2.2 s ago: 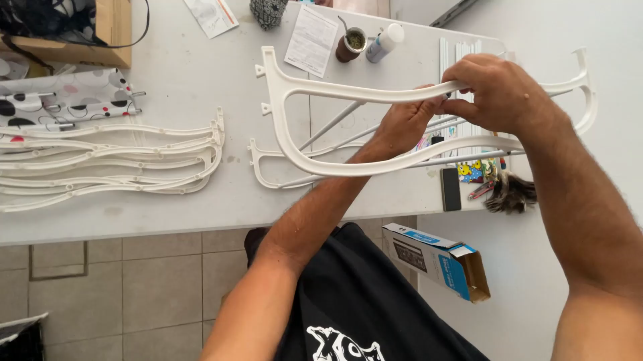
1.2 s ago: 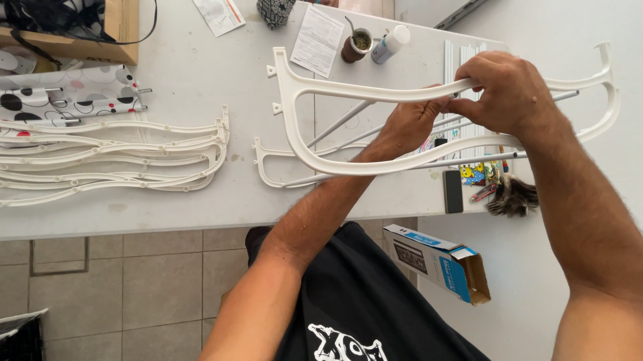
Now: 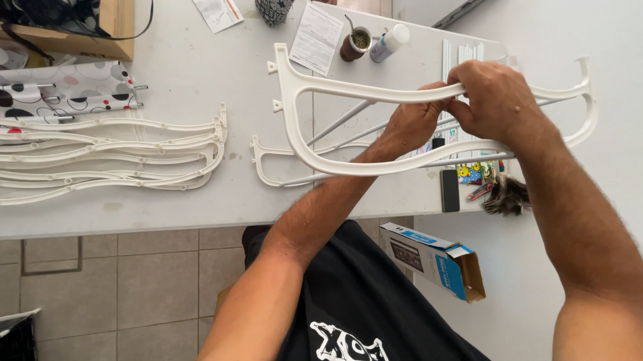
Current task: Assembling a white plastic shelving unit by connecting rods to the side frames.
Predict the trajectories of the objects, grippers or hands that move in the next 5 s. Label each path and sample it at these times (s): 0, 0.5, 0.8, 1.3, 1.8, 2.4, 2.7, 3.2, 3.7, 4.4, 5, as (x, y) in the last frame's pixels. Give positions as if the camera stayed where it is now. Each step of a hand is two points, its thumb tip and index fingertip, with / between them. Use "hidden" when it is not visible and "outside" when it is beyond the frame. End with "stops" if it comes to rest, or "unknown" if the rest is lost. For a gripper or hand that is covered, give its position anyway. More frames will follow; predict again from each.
white wavy plastic side frame: (434, 121) (438, 129) (440, 130) (439, 126) (437, 127) (437, 122) (445, 123) (442, 125) (423, 125) (399, 109) (385, 114)
gray metal rod: hidden (453, 119) (453, 119) (453, 119) (453, 119) (453, 119) (453, 119) (453, 119) (453, 119) (472, 129) (473, 124)
gray metal rod: hidden hidden (384, 172) (383, 171) (381, 171) (383, 169) hidden hidden hidden (455, 169) (455, 169)
left hand: (450, 89)/(451, 107) (412, 145)/(425, 142) (425, 159)/(436, 159) (427, 159)/(438, 160) (431, 156)/(445, 156) (429, 154)/(442, 149) (401, 189)/(411, 155) (336, 195)/(321, 161) (422, 230)/(426, 217) (525, 102)/(509, 110) (521, 98)/(513, 103)
right hand: (442, 101)/(454, 82) (471, 125)/(473, 101) (434, 173)/(433, 145) (422, 174)/(434, 136) (419, 171)/(433, 139) (414, 177)/(422, 131) (414, 181)/(426, 126) (530, 176)/(574, 160) (565, 120)/(577, 97) (527, 96)/(530, 87) (525, 99)/(536, 94)

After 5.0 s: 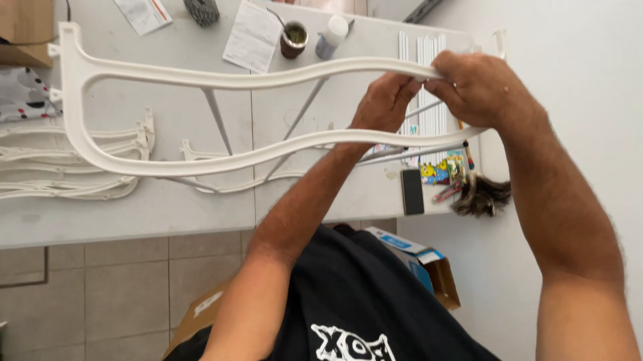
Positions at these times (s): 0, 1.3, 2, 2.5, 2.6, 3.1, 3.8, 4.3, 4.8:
white wavy plastic side frame: (286, 108) (283, 109) (295, 121) (295, 111) (296, 110) (294, 110) (279, 93) (274, 78) (275, 81)
gray metal rod: (377, 115) (376, 110) (362, 115) stops
gray metal rod: (412, 113) (412, 113) (412, 113) (412, 113) (412, 113) (412, 113) (412, 113) (412, 113) (415, 131)
gray metal rod: hidden hidden (356, 163) (353, 165) (355, 164) (355, 164) (326, 164) (319, 160) (319, 160)
left hand: (416, 82)/(415, 89) (421, 82)/(427, 78) (393, 148)/(410, 151) (397, 155)/(387, 165) (397, 154)/(391, 164) (400, 154)/(397, 163) (376, 139)/(361, 163) (374, 188)/(382, 161) (471, 113)/(474, 121)
right hand: (431, 83)/(445, 77) (446, 91)/(430, 66) (410, 166)/(400, 130) (412, 153)/(409, 139) (413, 151)/(414, 139) (408, 152)/(425, 147) (418, 177)/(432, 145) (493, 110)/(493, 82) (483, 112)/(480, 85)

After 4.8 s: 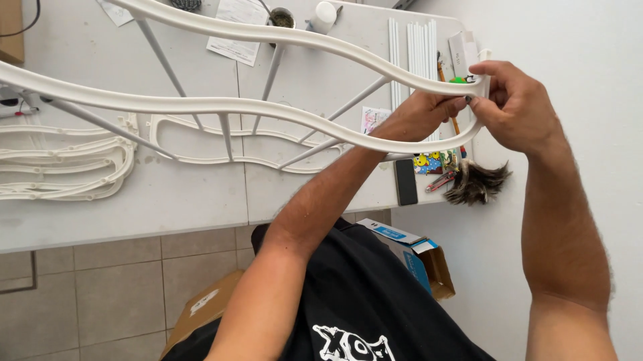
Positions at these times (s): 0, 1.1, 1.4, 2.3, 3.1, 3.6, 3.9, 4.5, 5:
gray metal rod: (394, 157) (394, 157) (394, 157) (382, 161) (386, 155) (385, 155) stops
left hand: (463, 101)/(467, 109) (463, 90)/(465, 102) (437, 101)/(451, 84) (424, 153)/(439, 146) (430, 143)/(435, 145) (431, 141)/(442, 142) stops
right hand: (476, 100)/(472, 72) (479, 99)/(465, 75) (475, 93)/(466, 65) (430, 165)/(435, 141) (432, 155)/(443, 145) (434, 146)/(433, 135) (435, 144)/(437, 137) stops

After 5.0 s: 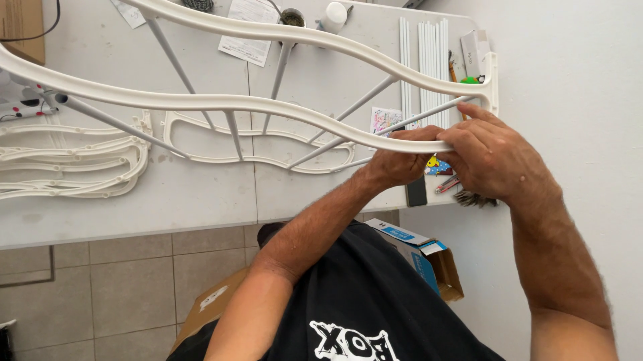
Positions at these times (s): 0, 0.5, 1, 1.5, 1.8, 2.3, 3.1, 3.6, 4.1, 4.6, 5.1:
white wavy plastic side frame: (261, 69) (261, 70) (262, 73) (260, 66) (261, 63) (260, 57) (263, 55) (267, 68) (270, 73) (266, 67) (264, 66)
left hand: (436, 145)/(448, 141) (436, 150)/(444, 149) (435, 146)/(444, 150) (438, 148)/(447, 148) (438, 147)/(446, 149) (439, 147)/(448, 140) (439, 144)/(452, 134) (439, 108)/(441, 99) (472, 95)/(487, 82) (474, 89)/(487, 76) (477, 88)/(481, 97)
right hand: (445, 146)/(445, 142) (443, 146)/(449, 140) (440, 152)/(446, 144) (443, 146)/(452, 147) (446, 146)/(449, 141) (445, 146)/(446, 136) (446, 138)/(447, 132) (514, 86)/(533, 50) (497, 81)/(493, 60) (493, 75)/(483, 62) (494, 72)/(481, 62)

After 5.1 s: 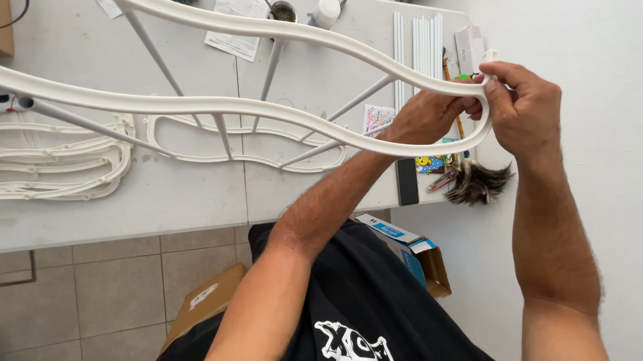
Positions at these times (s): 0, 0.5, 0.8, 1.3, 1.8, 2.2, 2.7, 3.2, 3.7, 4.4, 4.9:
white wavy plastic side frame: (253, 67) (253, 60) (257, 65) (243, 68) (262, 62) (270, 72) (205, 84) (159, 73) (185, 73) (206, 83) (161, 82)
gray metal rod: (161, 66) (161, 66) (161, 66) (161, 66) (161, 66) (161, 66) (130, 75) (121, 76) (119, 54) (113, 65) (113, 65)
gray metal rod: (407, 120) (402, 120) (378, 134) stops
gray metal rod: (98, 128) (98, 128) (98, 128) (98, 128) (98, 128) (98, 128) (98, 128) (98, 128) (98, 128) (30, 126) (9, 121)
left hand: (475, 97)/(478, 105) (467, 95)/(468, 102) (376, 169)/(382, 156) (270, 181)/(273, 177) (69, 167)/(65, 148) (39, 35)/(54, 12) (109, 37)/(137, 42) (85, 24)/(123, 41) (66, 19)/outside outside/(39, 113) (12, 89)/(48, 105)
right hand: (492, 81)/(480, 69) (486, 79)/(473, 71) (483, 75)/(482, 54) (400, 117)/(398, 55) (399, 110)/(403, 58) (385, 119)/(390, 58) (109, 33)/outside (97, 27)/outside (138, 50)/outside (160, 58)/outside (151, 60)/outside

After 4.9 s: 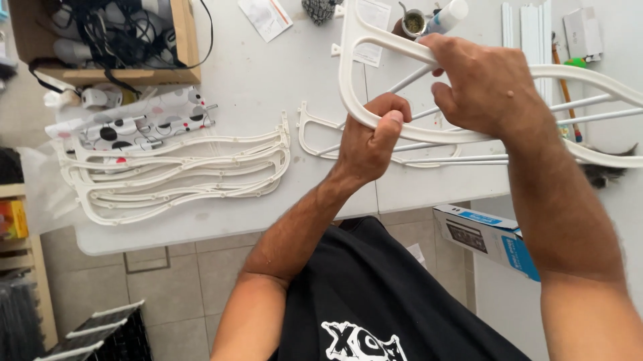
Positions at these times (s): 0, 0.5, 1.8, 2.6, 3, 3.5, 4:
white wavy plastic side frame: (497, 102) (552, 101) (531, 93) (524, 99) (516, 85) (508, 78) (487, 67)
gray metal rod: (397, 87) (397, 87) (410, 95) (413, 89) (404, 80) (397, 77) (388, 72)
gray metal rod: (357, 138) (370, 142) (370, 142) (370, 142) (363, 133) (359, 132) (349, 123)
left hand: (395, 117)/(404, 125) (333, 158)/(344, 141) (458, 58)/(458, 73) (459, 41)/(448, 60) (454, 36)/(437, 54) (443, 34)/(422, 54) (435, 22)/(426, 44)
right hand: (439, 84)/(429, 37) outside (460, 58)/(452, 35) (494, 46)/(498, 23) (377, 119)/(398, 112) (369, 127)/(401, 116) (361, 105)/(387, 113)

